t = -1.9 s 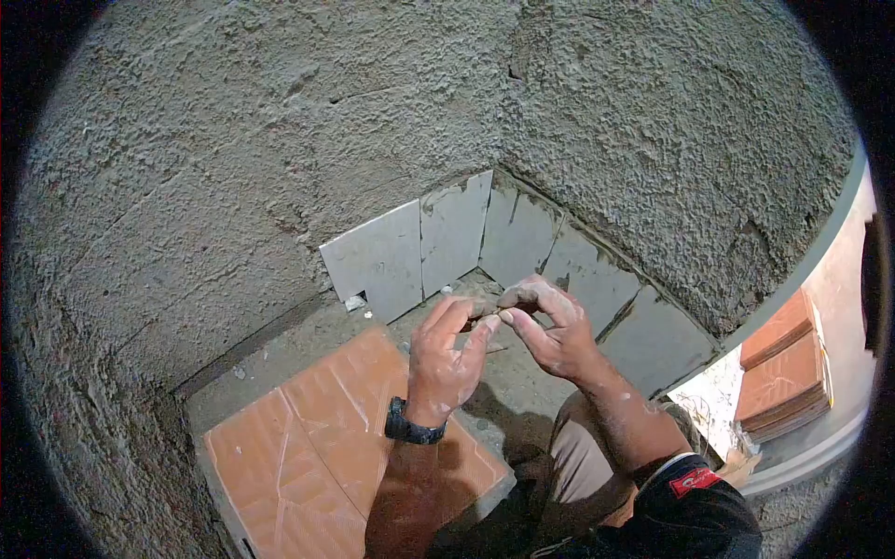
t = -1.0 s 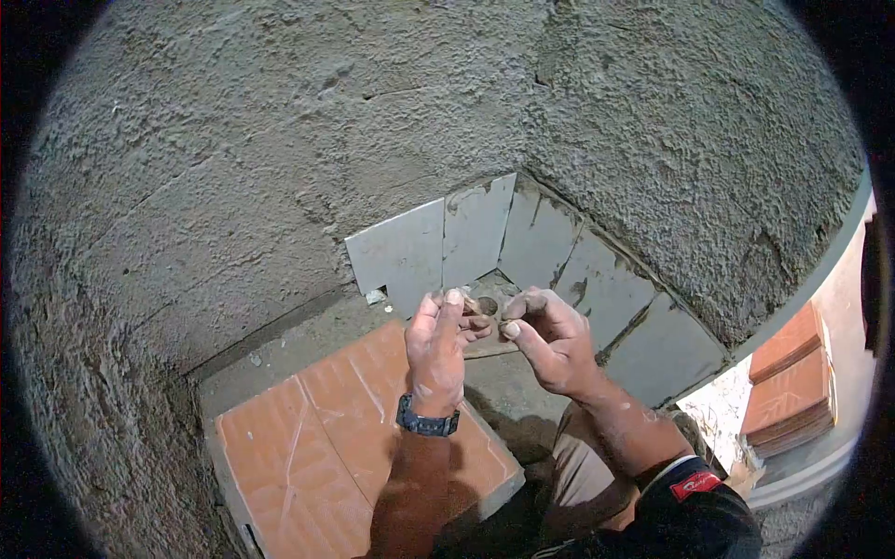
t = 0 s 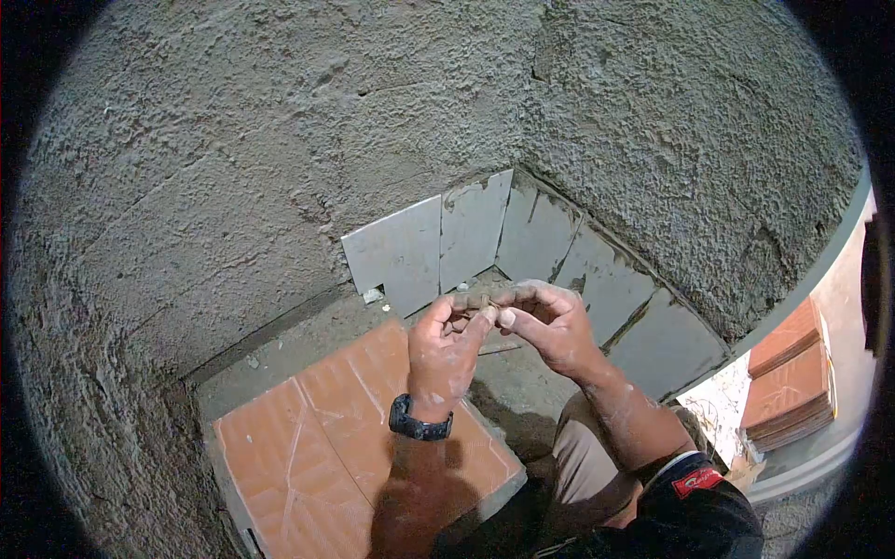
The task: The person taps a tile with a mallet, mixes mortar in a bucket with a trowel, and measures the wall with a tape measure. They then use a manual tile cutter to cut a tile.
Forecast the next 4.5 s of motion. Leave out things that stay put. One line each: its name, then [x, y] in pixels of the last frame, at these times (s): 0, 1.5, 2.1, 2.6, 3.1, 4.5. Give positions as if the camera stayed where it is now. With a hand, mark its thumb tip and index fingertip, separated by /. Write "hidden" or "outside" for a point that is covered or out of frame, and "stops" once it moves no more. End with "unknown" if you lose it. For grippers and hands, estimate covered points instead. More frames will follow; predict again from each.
small tile spacer sliver: [498, 310] [511, 297] [507, 298] [468, 278] [485, 287] [449, 280]
small tile spacer sliver: hidden [484, 295] [482, 312] [296, 286] hidden hidden
left hand: [491, 312]/[488, 301] [483, 307]/[486, 297] [480, 315]/[486, 309] [301, 288]/[307, 283] [354, 327]/[354, 336] [360, 263]/[369, 243]
right hand: [510, 309]/[501, 303] [523, 295]/[517, 295] [515, 301]/[508, 291] [471, 276]/[473, 271] [485, 287]/[494, 288] [444, 291]/[447, 294]

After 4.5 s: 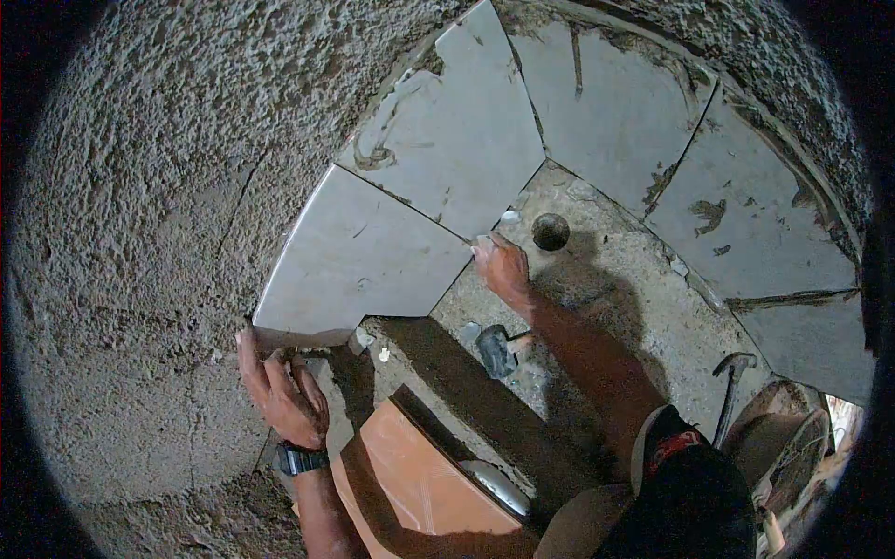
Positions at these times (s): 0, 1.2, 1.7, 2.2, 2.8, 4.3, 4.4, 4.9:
small tile spacer sliver: hidden hidden hidden [374, 287] [364, 176] [356, 171] stops
left hand: [287, 368]/[273, 343] [297, 365]/[284, 349] [303, 366]/[292, 349] [369, 305]/[356, 283] [278, 362]/[244, 332] stops
right hand: [476, 250]/[484, 249] [478, 252]/[480, 249] [465, 287]/[468, 285] [399, 289]/[397, 273] [374, 189]/[386, 184] [363, 181]/[375, 169] stops

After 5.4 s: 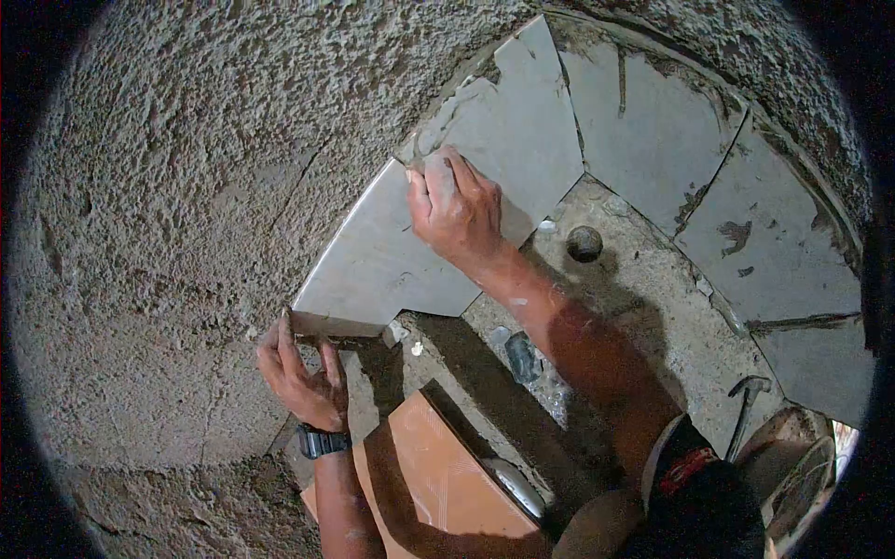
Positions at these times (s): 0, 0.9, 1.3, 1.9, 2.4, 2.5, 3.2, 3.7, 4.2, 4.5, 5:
rubber mallet with wooden handle: [526, 356] [548, 339] [546, 304] [540, 305] [518, 273] [515, 275] [530, 310] [520, 299] [522, 296] [489, 274] [508, 282]
left hand: [320, 344]/[284, 317] [427, 308]/[410, 251] [437, 263]/[445, 219] [439, 266]/[443, 218] [439, 266]/[446, 219] [435, 267]/[445, 219] [436, 265]/[444, 219] [430, 265]/[441, 221] [364, 291]/[361, 245] [382, 295]/[358, 243] [381, 296]/[358, 243]
right hand: [416, 179]/[429, 173] [576, 325]/[577, 313] [576, 289]/[570, 280] [563, 274]/[565, 267] [559, 270]/[551, 255] [548, 261]/[540, 243] [549, 284]/[545, 262] [545, 296]/[554, 272] [553, 284]/[555, 258] [523, 267]/[521, 236] [532, 288]/[538, 270]

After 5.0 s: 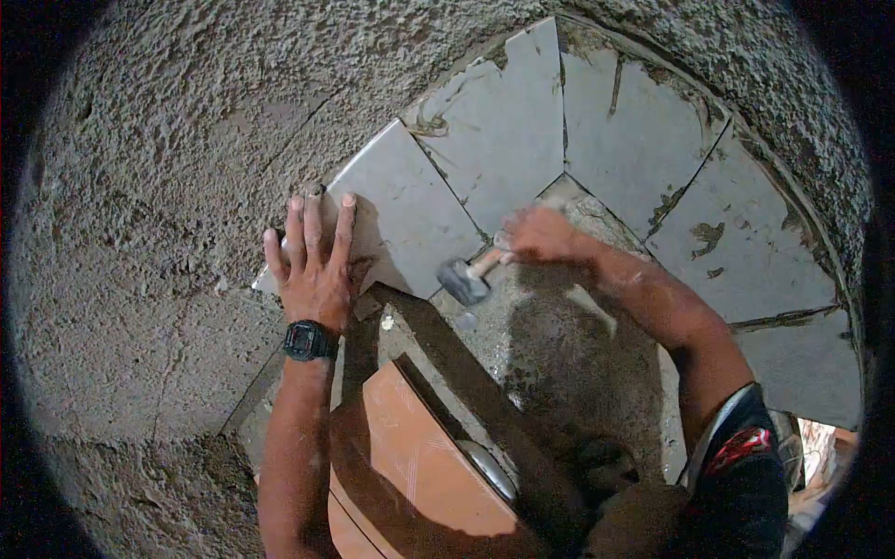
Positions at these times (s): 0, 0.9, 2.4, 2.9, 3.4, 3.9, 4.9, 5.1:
rubber mallet with wooden handle: [484, 264] [495, 301] [531, 335] [542, 319] [543, 318] [543, 317] [548, 328] [548, 328]
left hand: [360, 261]/[347, 201] [352, 258]/[349, 201] [354, 266]/[344, 207] [325, 313]/[303, 256] [334, 299]/[306, 251] [340, 304]/[312, 248] [332, 435]/[316, 416] [331, 435]/[318, 417]
right hand: [507, 272]/[513, 256] [514, 286]/[519, 268] [553, 344]/[567, 324] [557, 330]/[560, 310] [562, 334]/[570, 312] [558, 331]/[561, 313] [586, 391]/[597, 362] [598, 437]/[613, 409]

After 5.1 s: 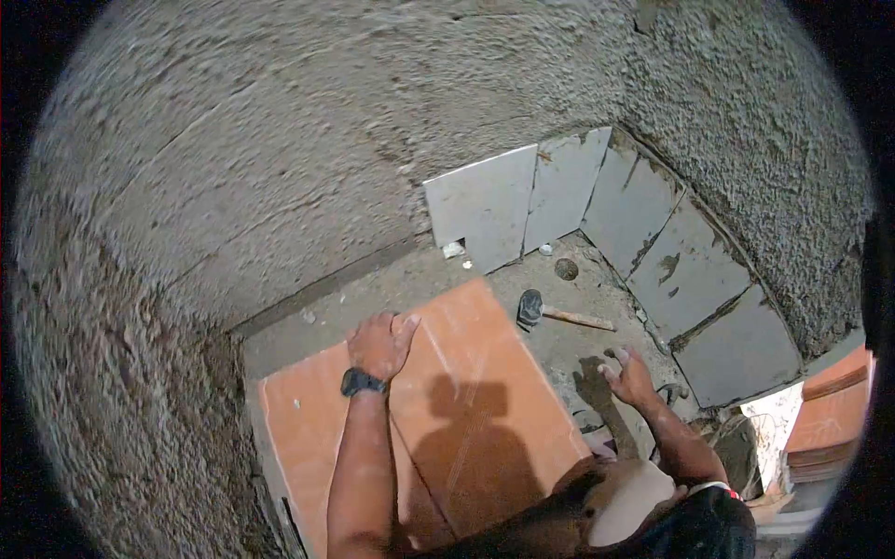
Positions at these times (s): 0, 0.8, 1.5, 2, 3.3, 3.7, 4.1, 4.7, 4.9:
trowel with wooden handle: hidden hidden hidden hidden [743, 518] [743, 518] [743, 518] [709, 497] [722, 487]
left hand: [414, 321]/[391, 316] [393, 329]/[371, 325] [395, 323]/[376, 327] [446, 306]/[418, 299] [491, 291]/[460, 279] [491, 294]/[460, 279] [489, 291]/[462, 283] [504, 294]/[471, 281] [483, 290]/[452, 279]
right hand: [603, 370]/[612, 352] [517, 413]/[539, 386] [522, 416]/[542, 404] [602, 410]/[603, 357] [724, 465]/[723, 455] [712, 453]/[708, 463] [710, 467]/[712, 449] [717, 514]/[719, 515] [731, 503]/[733, 499]

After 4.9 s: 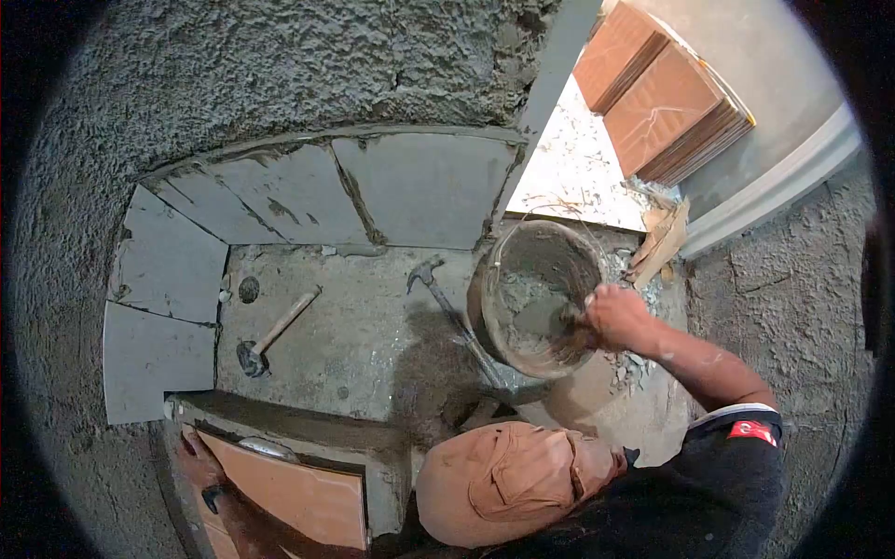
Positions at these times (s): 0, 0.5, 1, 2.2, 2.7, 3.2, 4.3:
bucket of mortar: [538, 299] [538, 299] [528, 298] [388, 327] [379, 321] [348, 329] outside
trowel with wooden handle: [562, 319] [541, 298] [555, 297] [443, 299] [462, 352] hidden outside
left hand: [189, 430]/[181, 434] [213, 393]/[191, 380] [503, 329]/[476, 311] [401, 368]/[363, 347] [393, 369]/[362, 341] [341, 323]/[318, 339] outside
right hand: [597, 317]/[596, 310] [572, 326]/[567, 312] [574, 313]/[575, 306] [464, 307]/[461, 293] [496, 374]/[487, 362] [465, 299]/[490, 304] outside

